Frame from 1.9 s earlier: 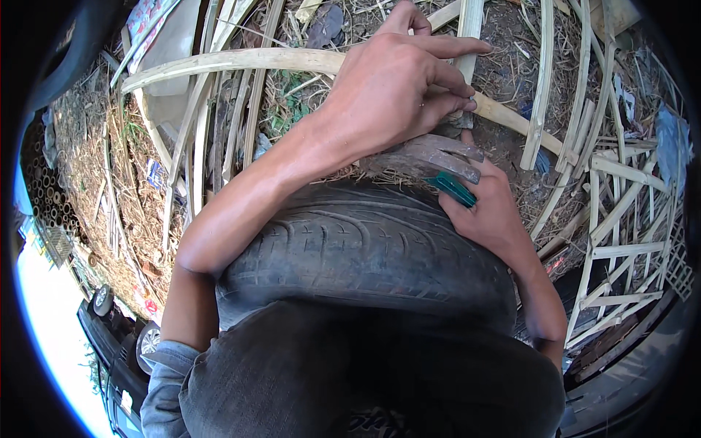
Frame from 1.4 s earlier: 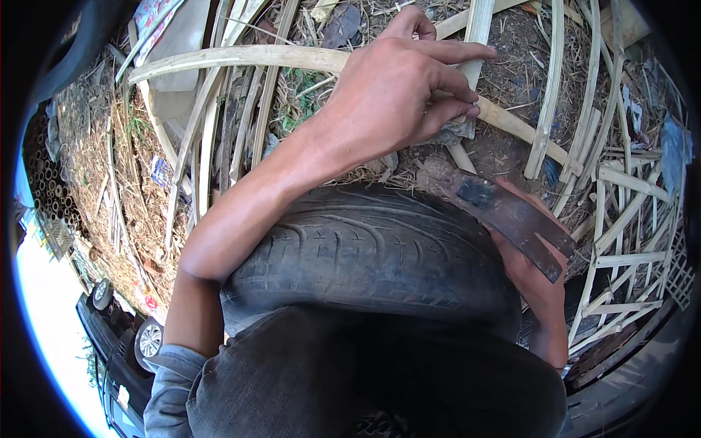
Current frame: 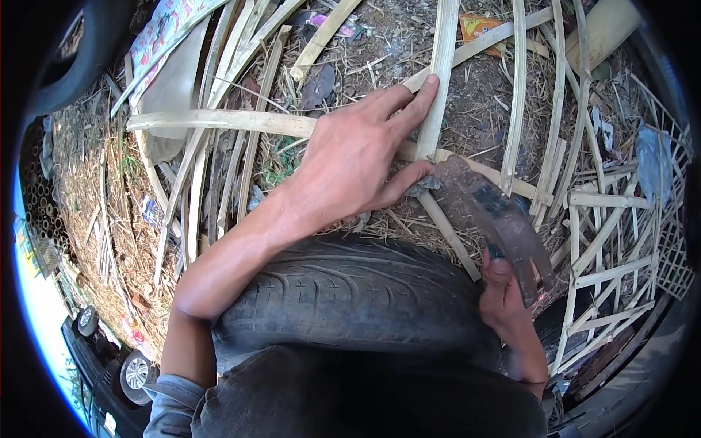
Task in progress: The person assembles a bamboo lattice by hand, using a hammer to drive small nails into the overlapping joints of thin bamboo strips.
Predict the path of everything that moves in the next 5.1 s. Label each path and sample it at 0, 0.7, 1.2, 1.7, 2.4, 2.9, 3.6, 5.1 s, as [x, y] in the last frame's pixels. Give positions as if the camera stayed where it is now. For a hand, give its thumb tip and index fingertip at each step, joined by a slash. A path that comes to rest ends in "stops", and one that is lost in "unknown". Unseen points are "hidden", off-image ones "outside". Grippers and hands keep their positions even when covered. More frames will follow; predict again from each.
claw hammer with green and black handle: [498, 219] [501, 205] [506, 202] [530, 213] [511, 205] [511, 201] [536, 171] [488, 186]
long pale bamboo strip: [446, 33] [442, 32] [437, 48] [438, 39] [445, 38] [449, 26] [443, 23] [466, 8]
left hand: [415, 163]/[433, 83] [420, 172]/[431, 81] [413, 170]/[428, 80] [413, 165]/[422, 85] [405, 158]/[423, 91] [413, 164]/[428, 89] [416, 160]/[430, 86] [420, 180]/[433, 96]
right hand: [493, 256]/[485, 255] [483, 249]/[475, 245] [499, 242]/[485, 249] [502, 257]/[494, 258] [492, 274]/[503, 258] [494, 263]/[505, 251] [540, 209]/[509, 233] [501, 220]/[500, 235]

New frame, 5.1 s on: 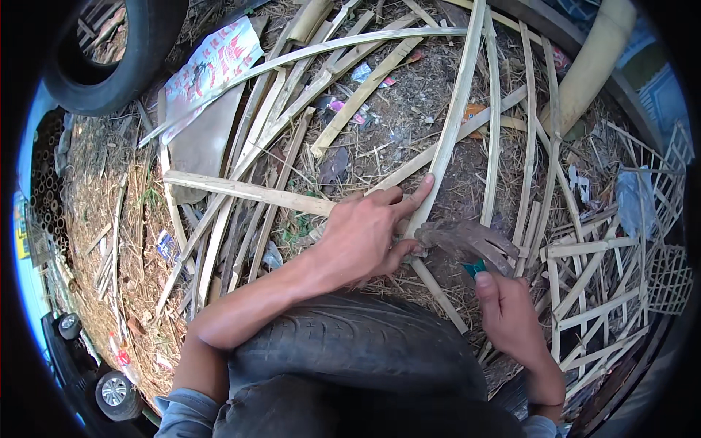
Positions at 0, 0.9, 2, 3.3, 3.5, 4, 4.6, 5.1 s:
claw hammer with green and black handle: [471, 250] [459, 213] [482, 235] [489, 277] [466, 310] [448, 321] [450, 315] [470, 309]
long pale bamboo strip: [459, 99] [459, 104] [459, 83] [477, 99] [468, 108] [462, 93] [459, 99] [480, 101]
left hand: [414, 246]/[428, 176] [407, 244]/[414, 221] [416, 234]/[414, 219] [425, 233]/[427, 209] [419, 236]/[422, 215] [412, 236]/[412, 207] [412, 243]/[408, 208] [421, 249]/[431, 224]
right hand: [481, 276]/[482, 289] [432, 231]/[454, 220] [486, 256]/[474, 266] [473, 280]/[482, 283] [458, 316]/[468, 315] [440, 326]/[458, 324] [444, 324]/[460, 316] [455, 306]/[468, 287]

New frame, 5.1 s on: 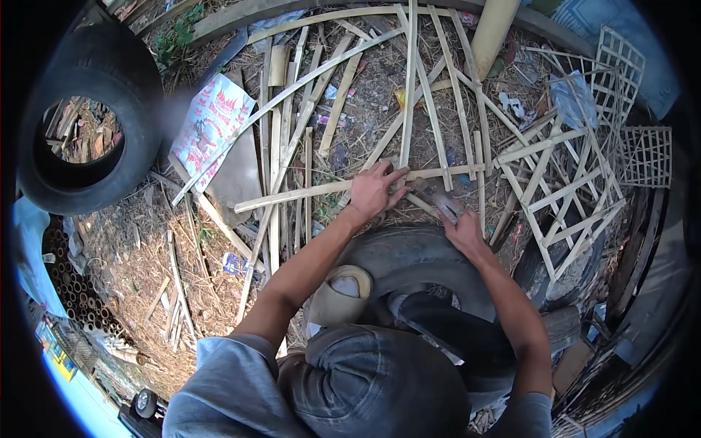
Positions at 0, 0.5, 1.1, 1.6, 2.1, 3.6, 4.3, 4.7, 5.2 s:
claw hammer with green and black handle: [451, 211] [438, 211] [443, 207] [449, 161] [460, 137] [131, 172] [180, 264] [201, 276] [202, 260]
partly built bamboo lattice frame: [435, 126] [435, 126] [435, 126] [432, 120] [431, 113] [168, 251] [160, 281] [169, 266] [169, 256]
long pale bamboo strip: [410, 82] [405, 65] [404, 84] [426, 84] [420, 77] [151, 275] [159, 293] [166, 286] [161, 279]
left hand: [406, 186]/[406, 169] [401, 187]/[404, 169] [401, 186]/[404, 167] [405, 187]/[404, 174] [404, 192]/[399, 182] [263, 311]/[252, 313] [204, 298]/[201, 302] [208, 288]/[203, 288] [206, 274]/[207, 276]
right hand: [441, 212]/[445, 199] [434, 215]/[439, 207] [438, 205]/[441, 193] [437, 166]/[439, 160] [443, 135]/[450, 142] [138, 195]/[149, 179] [177, 276]/[180, 262] [198, 285]/[205, 276] [202, 268]/[206, 259]

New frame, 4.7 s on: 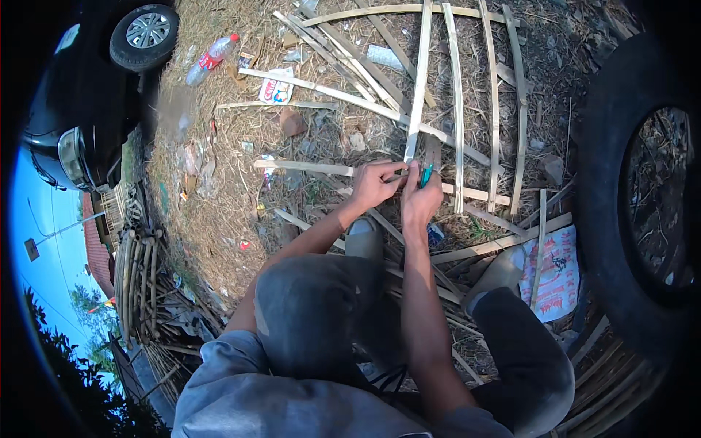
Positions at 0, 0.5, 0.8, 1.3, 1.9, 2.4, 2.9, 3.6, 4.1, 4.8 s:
claw hammer with green and black handle: [427, 173] [445, 172] [454, 157] [466, 164] [463, 129] [489, 5] [453, 161] [465, 129] [462, 130] [459, 124]
partly built bamboo lattice frame: [459, 126] [471, 120] [476, 110] [473, 111] [457, 78] [453, 102] [467, 91] [466, 67] [464, 60] [465, 59]
long pale bamboo strip: [421, 79] [432, 69] [434, 69] [429, 76] [404, 35] [412, 46] [412, 40] [400, 41] stops
left hand: [408, 177]/[408, 163] [423, 163]/[417, 157] [423, 155]/[421, 152] [420, 158]/[420, 155] [407, 127]/[407, 123] [404, 119]/[404, 112] [407, 124]/[407, 120] [406, 117]/[406, 113] [407, 127]/[407, 122] [406, 122]/[404, 117]
right hand: [417, 165]/[424, 176] [435, 168]/[442, 174] [443, 154]/[452, 165] [439, 169]/[454, 177] [435, 133]/[449, 145] [475, 41]/[506, 47] [451, 170]/[457, 157] [461, 134]/[461, 121] [461, 133]/[460, 126] [457, 128]/[460, 122]

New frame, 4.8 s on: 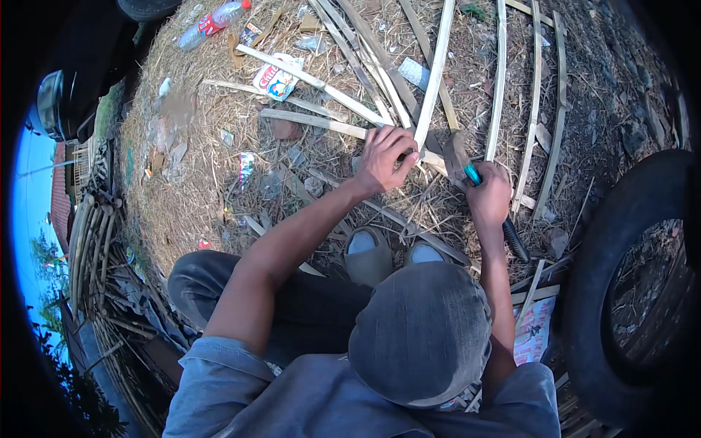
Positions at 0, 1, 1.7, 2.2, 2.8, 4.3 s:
claw hammer with green and black handle: [471, 173] [492, 167] [506, 151] [524, 102] [523, 103] [563, 85]
partly built bamboo lattice frame: [497, 104] [498, 94] [497, 86] [513, 88] [519, 91] [493, 90]
long pale bamboo strip: [437, 64] [436, 50] [436, 53] [449, 57] [447, 53] [428, 58]
left hand: [415, 159]/[413, 152] [429, 146]/[424, 144] [425, 151]/[421, 148] [440, 150]/[435, 147] [437, 144]/[432, 143] [426, 143]/[421, 142]
right hand: [467, 176]/[472, 171] [484, 169]/[490, 160] [495, 148]/[504, 148] [513, 102]/[521, 116] [510, 103]/[524, 112] [559, 96]/[563, 96]

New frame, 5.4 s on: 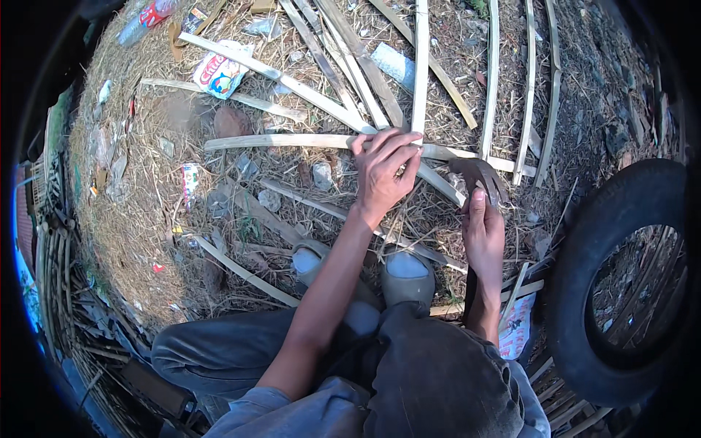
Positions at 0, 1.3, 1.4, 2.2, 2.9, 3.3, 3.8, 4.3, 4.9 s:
claw hammer with green and black handle: [479, 192] [447, 113] [448, 114] [464, 132] [455, 125] [463, 131] [461, 134] [496, 142] [462, 154]
left hand: [417, 153]/[416, 154] [417, 154]/[423, 149] [416, 154]/[422, 148] [423, 152]/[425, 146] [429, 161]/[425, 144] [432, 160]/[430, 142] [429, 164]/[425, 126] [430, 163]/[435, 115] [424, 163]/[421, 131]
right hand: [476, 192]/[461, 216] [425, 113]/[434, 130] [424, 113]/[432, 131] [439, 124]/[451, 137] [427, 119]/[438, 128] [432, 117]/[441, 130] [427, 122]/[440, 140] [498, 115]/[475, 128] [431, 151]/[435, 146]

